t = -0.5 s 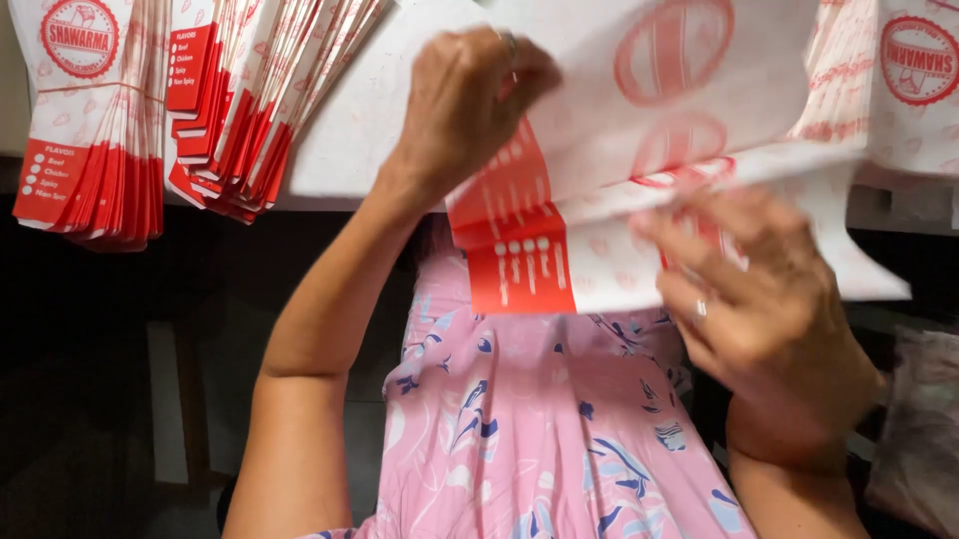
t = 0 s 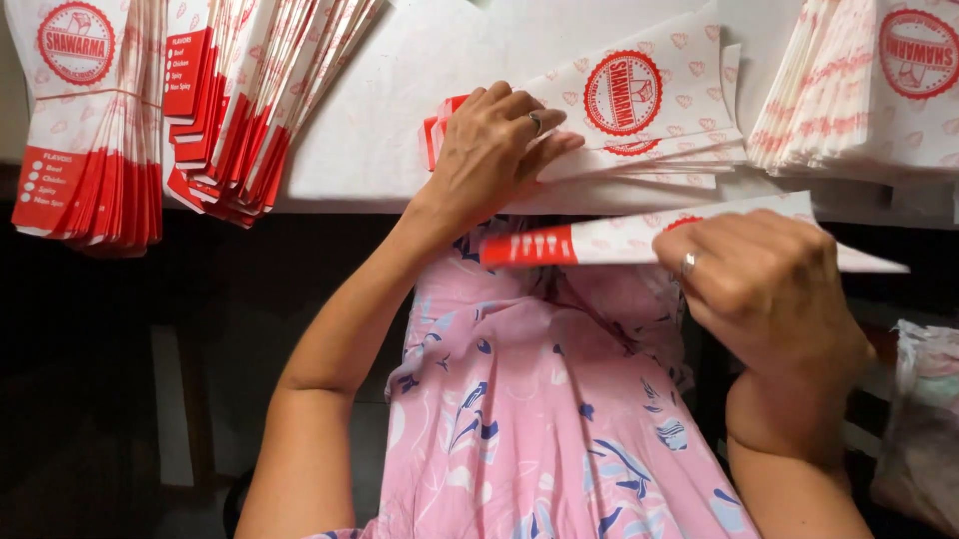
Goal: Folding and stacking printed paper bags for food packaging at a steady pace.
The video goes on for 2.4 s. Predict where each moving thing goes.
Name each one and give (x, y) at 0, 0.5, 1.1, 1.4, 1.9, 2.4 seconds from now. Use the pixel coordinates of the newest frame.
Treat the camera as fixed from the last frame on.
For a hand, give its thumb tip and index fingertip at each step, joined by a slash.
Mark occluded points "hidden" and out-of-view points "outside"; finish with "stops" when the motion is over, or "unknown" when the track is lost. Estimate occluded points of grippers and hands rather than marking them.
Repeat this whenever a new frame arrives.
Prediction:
small bunch of red and white shawarma paper bags: (659, 240) (650, 202) (676, 317) (696, 194) (580, 129) (583, 130)
red and white shawarma paper bag: hidden (627, 183) (608, 55) (597, 119) hidden hidden
loose stack of red and white shawarma paper bags: (614, 154) (614, 154) (614, 154) (602, 157) (586, 161) (585, 152)
left hand: (579, 145)/(555, 138) (587, 214)/(586, 210) (551, 67)/(535, 87) (525, 146)/(516, 153) (531, 181)/(508, 86) (506, 155)/(547, 89)
right hand: (700, 246)/(684, 266) (624, 216)/(646, 189) (718, 368)/(695, 353) (827, 196)/(774, 160) (599, 211)/(592, 91) (645, 186)/(597, 60)

